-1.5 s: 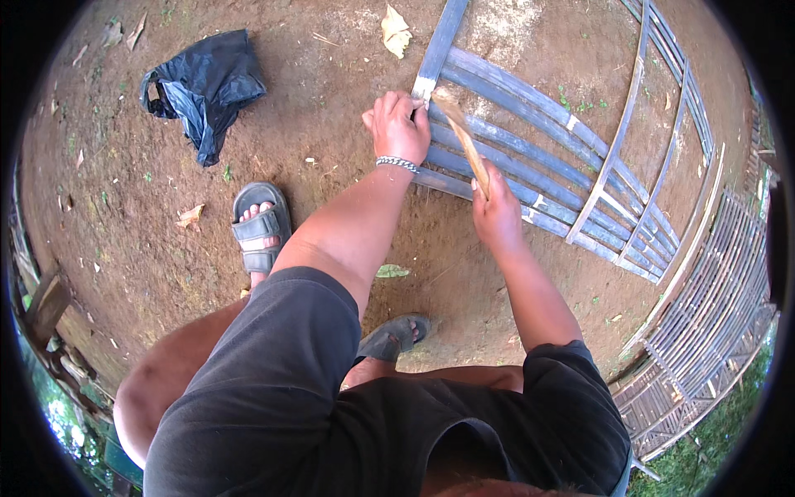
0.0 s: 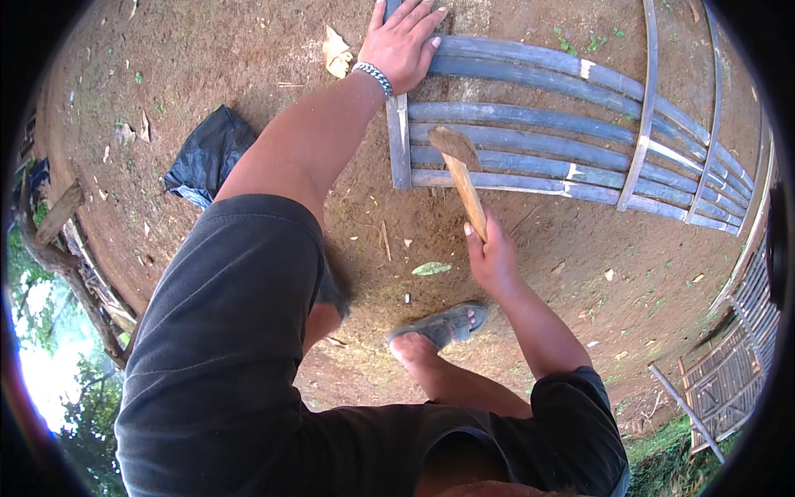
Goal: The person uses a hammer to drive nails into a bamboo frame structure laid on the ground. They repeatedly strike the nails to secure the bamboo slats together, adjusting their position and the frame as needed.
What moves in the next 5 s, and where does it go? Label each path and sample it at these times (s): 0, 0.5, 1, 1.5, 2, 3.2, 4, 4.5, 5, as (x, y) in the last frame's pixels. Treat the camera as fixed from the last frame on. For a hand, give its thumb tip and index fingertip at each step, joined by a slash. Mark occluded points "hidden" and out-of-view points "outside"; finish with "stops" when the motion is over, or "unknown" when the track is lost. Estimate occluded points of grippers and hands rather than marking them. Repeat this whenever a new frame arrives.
wooden-handled hatchet hammer: (462, 178) (465, 142) (464, 140) (474, 149) (473, 138) (459, 141) (502, 162) (518, 153) (458, 128)
left hand: (432, 36)/(440, 4) (446, 31)/(454, 1) (447, 30)/outside unknown
right hand: (470, 227)/(479, 202) (467, 199)/(475, 167) (463, 198)/(479, 169) (456, 198)/(474, 170) (450, 194)/(471, 169) (451, 192)/(472, 172) (447, 201)/(470, 180) (453, 199)/(470, 184) (471, 190)/(490, 162)

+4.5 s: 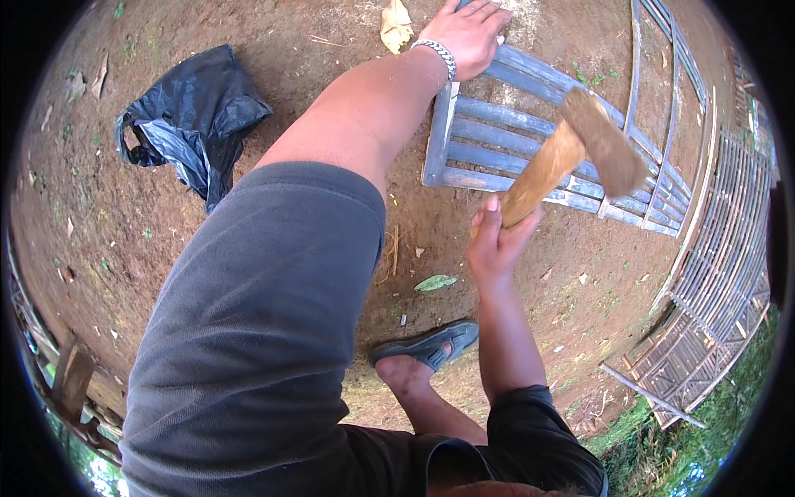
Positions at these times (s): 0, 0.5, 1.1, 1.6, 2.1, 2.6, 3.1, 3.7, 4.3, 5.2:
wooden-handled hatchet hammer: (556, 159) (494, 131) (526, 121) (500, 129) (546, 130) (523, 127) (586, 140) (559, 144) (485, 148) (558, 170)
right hand: (489, 201)/(501, 187) (504, 192)/(518, 168) (525, 182)/(534, 159) (512, 187)/(528, 166) (501, 192)/(520, 172) (514, 189)/(535, 168) (511, 185)/(537, 164) (504, 191)/(528, 177) (470, 194)/(490, 186) (478, 199)/(496, 193)

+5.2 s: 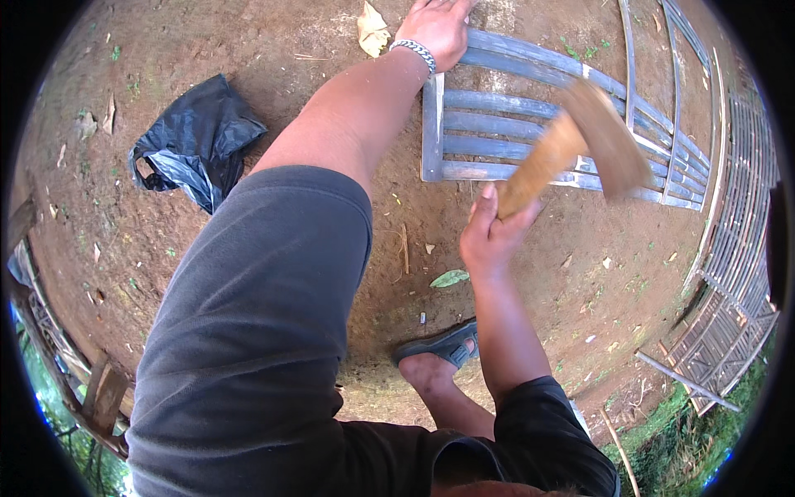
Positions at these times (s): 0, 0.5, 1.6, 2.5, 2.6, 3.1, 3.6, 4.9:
wooden-handled hatchet hammer: (556, 149) (538, 251) (515, 219) (469, 243) (469, 240) (457, 238) stops
dark blue-gray bamboo slat: (547, 76) (547, 76) (547, 76) (567, 87) (562, 88) (560, 93) (561, 94) (566, 95)
left hand: (458, 18)/outside (458, 17)/outside (380, 123)/(369, 111) (444, 53)/(448, 48) (444, 64)/(448, 57) (441, 78)/(446, 58) stops
right hand: (479, 188)/(498, 181) (523, 300)/(538, 281) (558, 250)/(554, 224) (472, 304)/(490, 278) (471, 303)/(488, 276) (462, 299)/(476, 273) stops

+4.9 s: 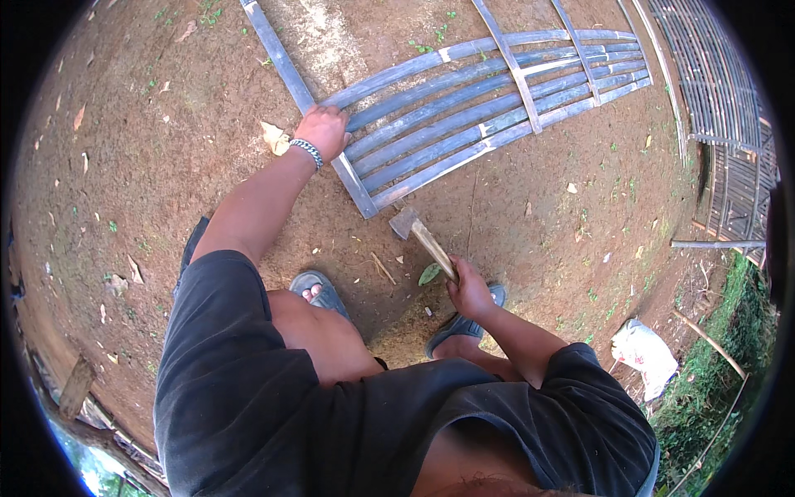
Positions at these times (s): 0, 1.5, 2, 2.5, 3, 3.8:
wooden-handled hatchet hammer: (424, 239) (420, 242) (418, 239) (422, 243) (403, 238) (400, 240)
left hand: (347, 135)/(341, 123) (333, 118)/(327, 104) (334, 120)/(329, 105) (334, 119)/(329, 106) (252, 184)/(248, 181) (238, 242)/(223, 226)
right hand: (449, 282)/(451, 258) (444, 285)/(448, 261) (445, 284)/(447, 258) (446, 285)/(448, 262) (436, 276)/(434, 252) (435, 274)/(430, 251)

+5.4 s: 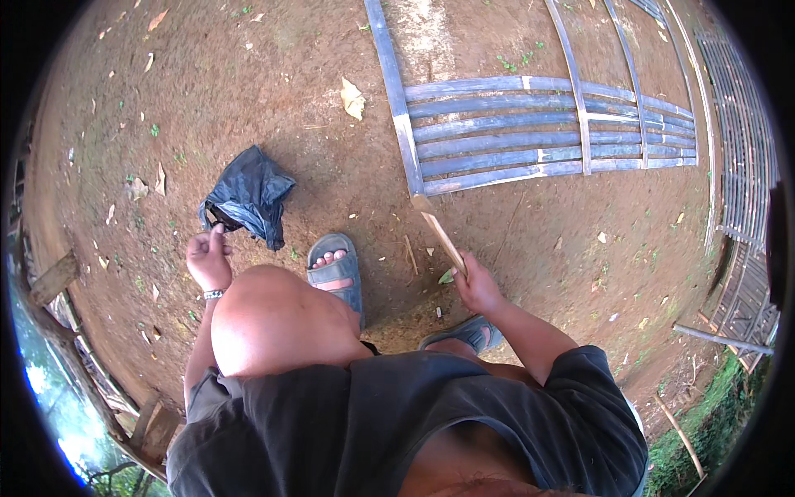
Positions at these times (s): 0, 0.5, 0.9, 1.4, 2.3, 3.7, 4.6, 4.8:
wooden-handled hatchet hammer: (439, 234) (439, 214) (459, 201) (472, 206) (465, 163) (447, 110) stops
left hand: (220, 223)/(217, 235) (351, 116)/(349, 115) (398, 105)/(390, 99) (392, 118)/(390, 117) (399, 116)/(396, 116) (403, 117)/(401, 115) (404, 117)/(402, 114) (400, 121)/(389, 113)
right hand: (455, 271)/(459, 251) (451, 259)/(458, 239) (473, 248)/(476, 228) (485, 251)/(482, 235) (476, 211)/(474, 192) (472, 150)/(464, 123) (478, 151)/(476, 125) (475, 155)/(474, 127)

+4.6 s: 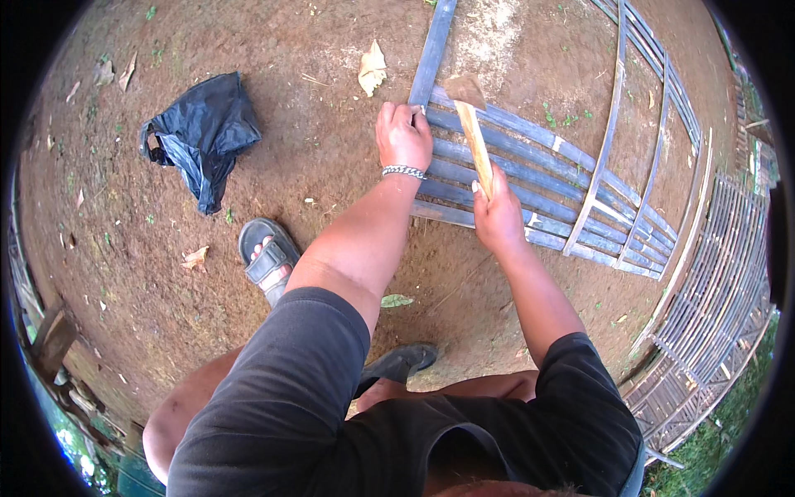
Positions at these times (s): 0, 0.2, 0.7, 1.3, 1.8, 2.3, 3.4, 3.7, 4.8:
wooden-handled hatchet hammer: (472, 133) (475, 134) (451, 140) (498, 124) (559, 82) (474, 130) (556, 131) (578, 113) (485, 197)
left hand: (417, 115)/(416, 110) (409, 117)/(403, 103) (400, 119)/(373, 95) (398, 117)/(373, 92) (398, 120)/(372, 94) (402, 119)/(375, 93) (401, 119)/(376, 93) (398, 118)/(372, 92) (271, 109)/(254, 97)
right hand: (478, 189)/(489, 161) (473, 192)/(487, 162) (462, 195)/(473, 168) (474, 185)/(493, 157) (505, 161)/(523, 135) (472, 186)/(485, 161) (491, 177)/(504, 160) (489, 170)/(505, 152) (459, 243)/(468, 236)

